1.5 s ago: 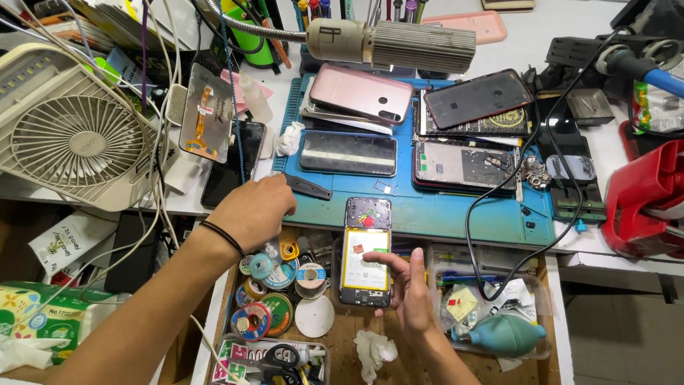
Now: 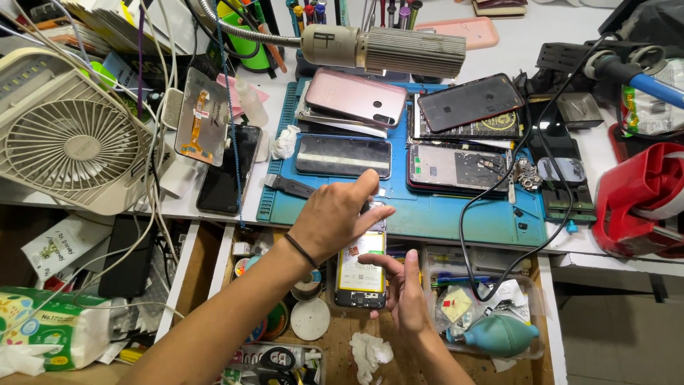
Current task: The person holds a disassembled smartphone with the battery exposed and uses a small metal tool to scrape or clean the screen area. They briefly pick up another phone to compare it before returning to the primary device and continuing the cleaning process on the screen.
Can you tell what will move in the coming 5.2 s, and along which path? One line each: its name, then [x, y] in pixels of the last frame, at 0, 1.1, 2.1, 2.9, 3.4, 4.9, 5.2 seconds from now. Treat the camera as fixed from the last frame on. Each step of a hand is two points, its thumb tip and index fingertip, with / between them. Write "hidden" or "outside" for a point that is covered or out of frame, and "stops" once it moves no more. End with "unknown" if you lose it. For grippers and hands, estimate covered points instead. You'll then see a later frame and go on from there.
small black precision screwdriver: hidden hidden hidden [273, 222] hidden [336, 210] [339, 211]
left hand: [392, 212]/[369, 197] [393, 236]/[393, 212] [375, 226]/[391, 195] [279, 228]/[275, 226] [281, 236]/[306, 210] [347, 219]/[348, 193] [348, 221]/[355, 197]

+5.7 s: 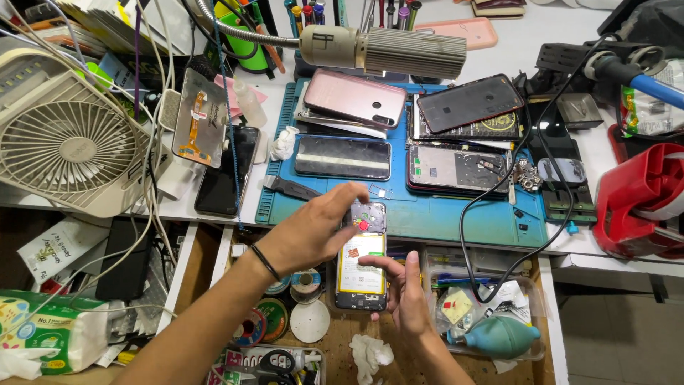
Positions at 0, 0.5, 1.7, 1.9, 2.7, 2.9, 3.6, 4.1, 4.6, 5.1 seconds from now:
left hand: [359, 229]/[365, 206] [347, 220]/[357, 211] [353, 227]/[379, 196] [354, 219]/[369, 197] [354, 206]/[363, 183] [352, 212]/[372, 201] [366, 203]/[354, 188] [380, 199]/[354, 176] [379, 209]/[367, 170] [384, 213]/[373, 175]

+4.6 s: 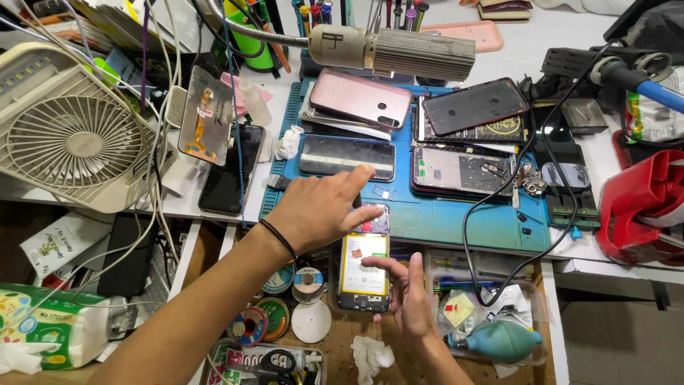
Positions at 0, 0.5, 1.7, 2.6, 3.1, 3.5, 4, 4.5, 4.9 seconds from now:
small black precision screwdriver: hidden hidden [346, 191] [351, 185] [355, 182] stops
left hand: [381, 210]/[368, 171] [385, 214]/[374, 177] [352, 200]/[363, 185] [360, 197]/[365, 175] [383, 191]/[357, 173] [385, 189]/[367, 167] [386, 193]/[365, 166] [385, 196]/[373, 169] [361, 188]/[378, 165]

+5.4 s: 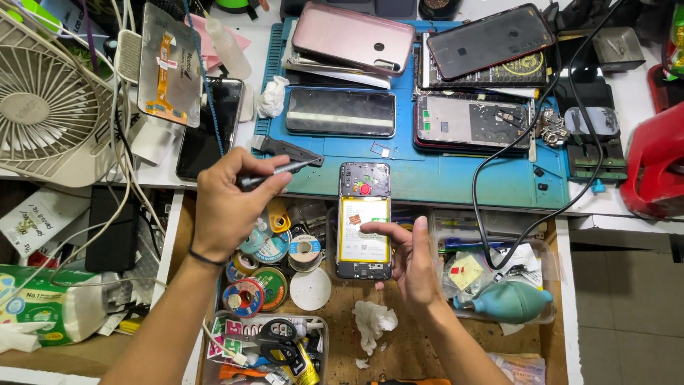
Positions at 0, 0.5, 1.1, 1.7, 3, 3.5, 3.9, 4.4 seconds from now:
small black precision screwdriver: [276, 172] [273, 194] [292, 170] [316, 139] [380, 144] stops
left hand: [293, 176]/[277, 177] [271, 202]/[285, 179] [252, 201]/[257, 191] [333, 143]/[337, 113] [398, 155]/[407, 111] [397, 174]/[415, 116] [396, 166]/[410, 102] [399, 168]/[412, 102]

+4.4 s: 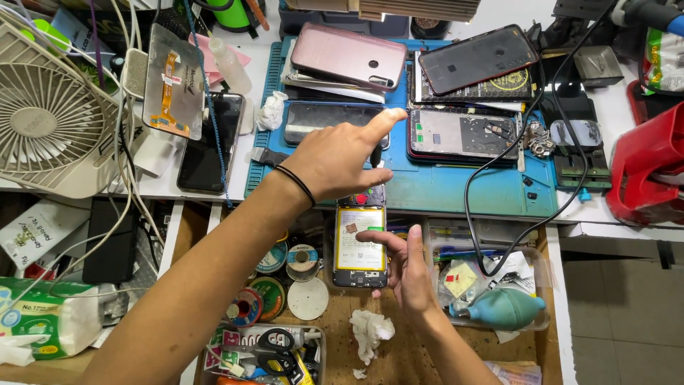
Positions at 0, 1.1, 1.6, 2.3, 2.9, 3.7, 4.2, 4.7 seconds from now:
small black precision screwdriver: [376, 156] [252, 192] [268, 198] [297, 193] [331, 186] [333, 185] [338, 190] [344, 195]
left hand: [393, 177]/[404, 114] [259, 197]/[249, 198] [270, 210]/[285, 181] [248, 205]/[248, 198] [343, 196]/[349, 161] [352, 191]/[343, 170] [334, 204]/[375, 165] [363, 206]/[347, 190]

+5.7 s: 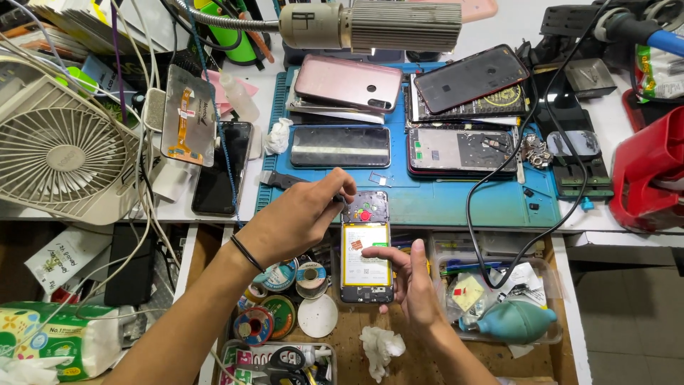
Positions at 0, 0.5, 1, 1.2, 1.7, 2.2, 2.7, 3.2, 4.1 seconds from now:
small black precision screwdriver: [339, 199] [339, 191] [342, 188] [343, 187] [342, 186] [258, 218] hidden hidden [332, 206]
left hand: [342, 207]/[349, 196] [345, 202]/[351, 184] [349, 199]/[355, 180] [349, 200]/[356, 181] [346, 197]/[354, 179] [262, 223]/[253, 226] [261, 230]/[293, 203] [248, 217]/[277, 208] [345, 215]/[346, 191]

